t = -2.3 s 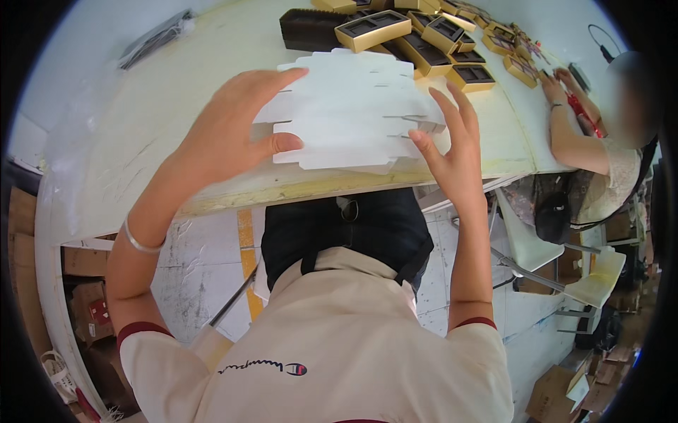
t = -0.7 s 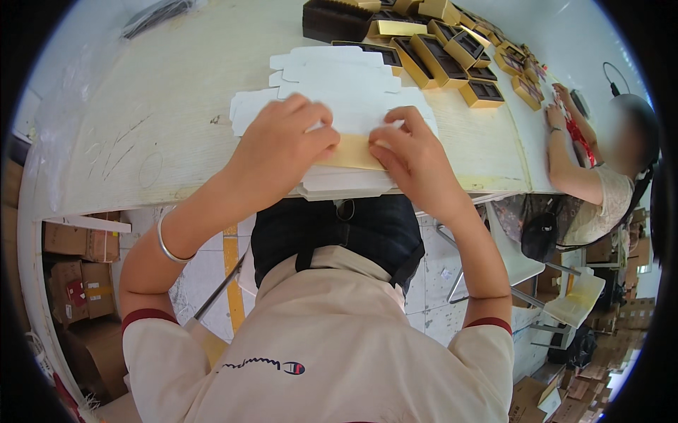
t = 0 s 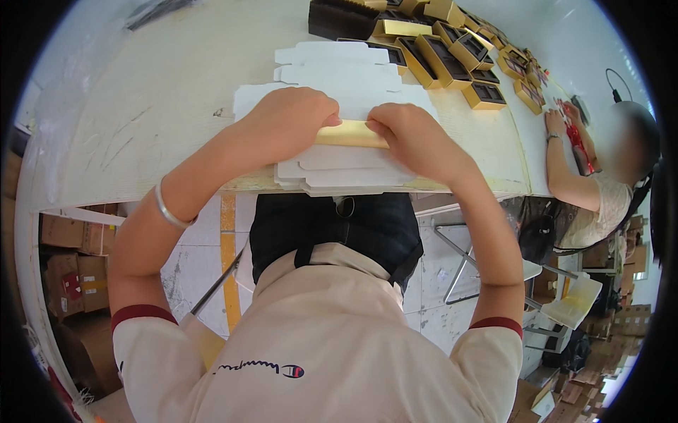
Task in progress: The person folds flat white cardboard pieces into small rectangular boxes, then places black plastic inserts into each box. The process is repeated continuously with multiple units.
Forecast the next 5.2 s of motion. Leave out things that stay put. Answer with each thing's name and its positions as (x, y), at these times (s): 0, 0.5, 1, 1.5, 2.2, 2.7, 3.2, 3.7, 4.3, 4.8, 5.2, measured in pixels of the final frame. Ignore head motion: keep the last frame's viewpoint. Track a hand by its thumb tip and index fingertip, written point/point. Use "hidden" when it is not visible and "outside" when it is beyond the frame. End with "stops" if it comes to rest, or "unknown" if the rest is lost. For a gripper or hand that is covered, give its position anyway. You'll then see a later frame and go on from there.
white and gold cardboard box: (344, 118) (382, 68) (345, 129) (336, 131) (329, 130) (329, 148) (337, 146) (335, 133) (342, 132) (339, 127) (334, 124)
left hand: (323, 127)/(319, 127) (364, 113)/(357, 100) (350, 114)/(348, 84) (320, 196)/(334, 170) (314, 97)/(319, 71) (298, 131)/(329, 116) (306, 194)/(312, 174) (333, 188)/(322, 180) (336, 178)/(335, 136) (338, 167)/(334, 131) (342, 193)/(351, 190)
right hand: (381, 132)/(378, 135) (347, 177)/(349, 146) (399, 174)/(398, 165) (376, 170)/(373, 144) (371, 152)/(362, 140) (388, 167)/(386, 155) (356, 186)/(367, 177) (356, 210)/(346, 167) (353, 175)/(370, 138) (354, 173)/(358, 148) (362, 184)/(347, 167)

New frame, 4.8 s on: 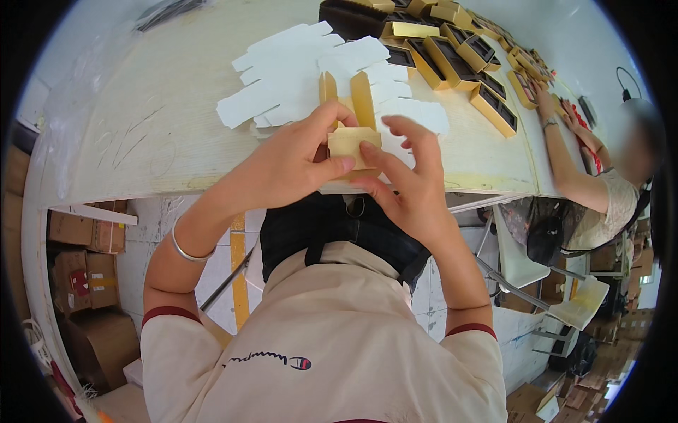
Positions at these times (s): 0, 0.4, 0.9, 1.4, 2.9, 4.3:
left hand: (349, 163)/(344, 129) (353, 189)/(362, 185) (354, 200)/(361, 197) (342, 174)/(337, 169) (332, 185)/(329, 171) (351, 163)/(340, 127)
right hand: (364, 170)/(368, 145) (372, 181)/(357, 164) (376, 179)/(359, 164) (365, 174)/(365, 167) (377, 177)/(381, 169) (368, 166)/(367, 142)

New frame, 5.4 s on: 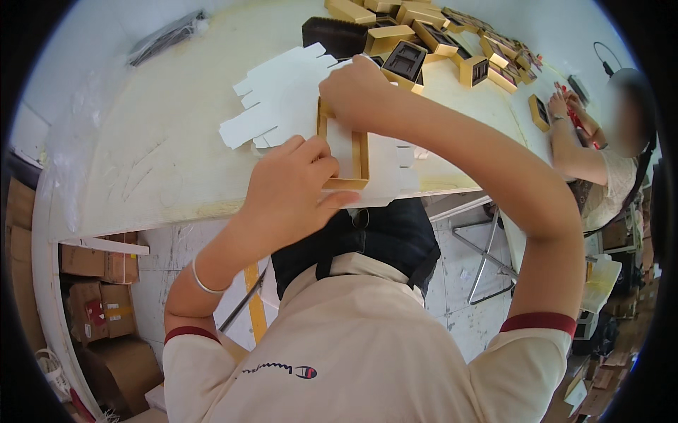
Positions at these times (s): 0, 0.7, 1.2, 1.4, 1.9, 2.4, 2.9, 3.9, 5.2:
white and gold cardboard box: (345, 146) (331, 141) (353, 136) (355, 139) (360, 139) (366, 162) (362, 167) (352, 144) (479, 118)
white and gold cardboard box: (288, 97) (288, 97) (288, 97) (288, 97) (288, 97) (288, 97) (288, 97) (288, 97) (315, 98)
black plastic insert: hidden hidden hidden hidden (396, 64) (373, 137) (371, 147) (352, 137) (481, 115)
left hand: (343, 194)/(325, 179) (302, 176)/(296, 113) (329, 165)/(315, 101) (330, 166)/(313, 108) (333, 169)/(319, 98) (329, 173)/(347, 106) (327, 174)/(353, 110) (373, 174)/(364, 113) (324, 166)/(315, 123)
right hand: (347, 115)/(345, 105) (377, 164)/(357, 102) (358, 40)/(356, 26) (354, 45)/(358, 39) (429, 29)/(410, 42) (387, 112)/(385, 84) (403, 159)/(384, 124) (392, 155)/(378, 139) (494, 146)/(497, 123)

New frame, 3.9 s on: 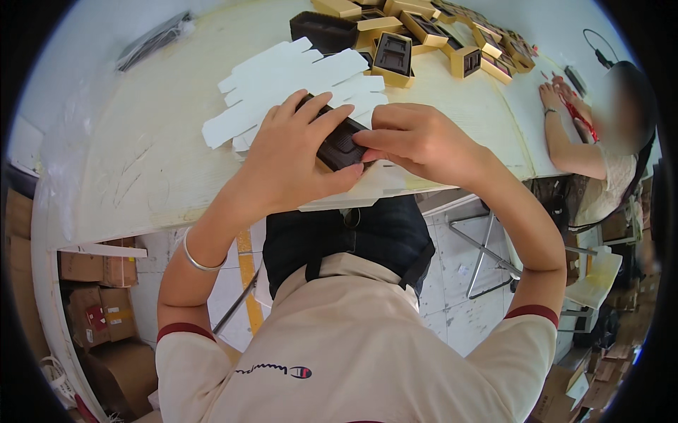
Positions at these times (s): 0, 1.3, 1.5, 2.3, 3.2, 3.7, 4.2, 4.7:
white and gold cardboard box: (335, 143) (472, 111) (477, 108) stops
white and gold cardboard box: (286, 85) (296, 96) (298, 100) (335, 156) (336, 119) (334, 56) (321, 136) (337, 146)
black plastic insert: (335, 135) (475, 108) (475, 99) stops
left hand: (357, 174)/(347, 110) (306, 166)/(297, 122) (289, 158)/(297, 136) (315, 185)/(323, 169) (307, 131)/(307, 129) (324, 96)/(336, 89) (320, 110)/(314, 110) (326, 193)/(339, 155)
right hand: (377, 153)/(361, 137) (489, 140)/(491, 116) (449, 126)/(453, 99) (391, 182)/(388, 170) (365, 128)/(366, 127) (369, 85)/(373, 78) (392, 168)/(387, 152) (361, 170)/(360, 146)

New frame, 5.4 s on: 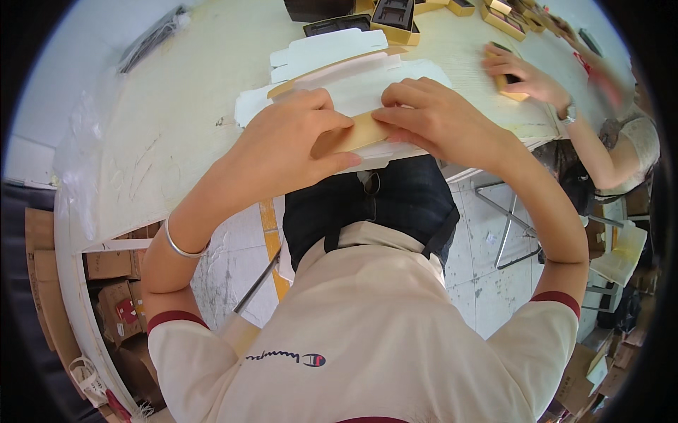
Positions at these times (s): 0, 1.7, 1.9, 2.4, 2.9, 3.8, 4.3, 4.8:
white and gold cardboard box: (344, 106) (340, 105) (339, 111) (340, 105) (341, 87) (328, 83) (337, 73) (330, 103)
left hand: (340, 151)/(344, 126) (327, 141)/(337, 118) (325, 172)/(329, 138) (354, 140)/(332, 135) (354, 119)/(343, 89) (336, 133)/(333, 118) (292, 114)/(301, 74) (320, 156)/(308, 131)
right hand: (396, 136)/(385, 120) (366, 149)/(366, 118) (365, 138)/(373, 124) (374, 171)/(353, 121) (357, 116)/(365, 93) (367, 126)/(355, 117) (377, 101)/(377, 94) (385, 147)/(358, 121)

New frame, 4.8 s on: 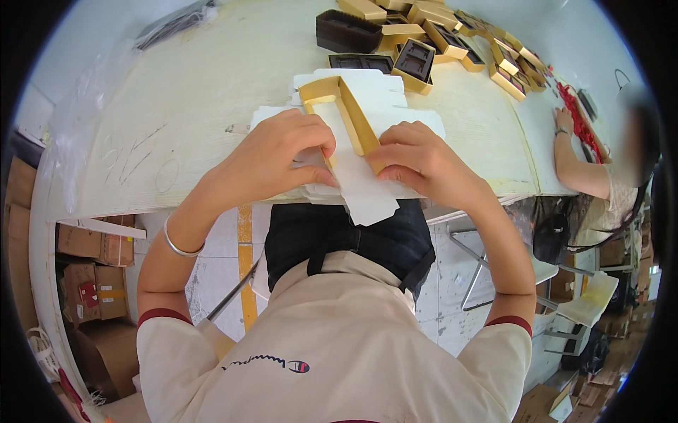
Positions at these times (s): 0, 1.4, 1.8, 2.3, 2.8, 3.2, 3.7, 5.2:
white and gold cardboard box: (344, 135) (343, 137) (340, 137) (361, 143) (369, 146) (368, 146) (371, 150) (371, 169)
stack of black plastic inserts: (349, 33) (349, 33) (349, 33) (344, 34) (414, 46) (323, 45) (440, 65) (386, 56)
left hand: (326, 183)/(319, 158) (341, 166)/(343, 139) (338, 189)/(333, 185) (356, 199)/(331, 178) (350, 193)/(335, 179) (346, 194)/(334, 176) (338, 193)/(330, 180) (334, 178)/(357, 120)
right hand: (385, 184)/(366, 157) (359, 176)/(360, 156) (358, 188)/(348, 179) (353, 46)/(358, 27) (424, 61)/(423, 36) (330, 56)/(329, 34) (447, 78)/(437, 51) (377, 114)/(388, 98)

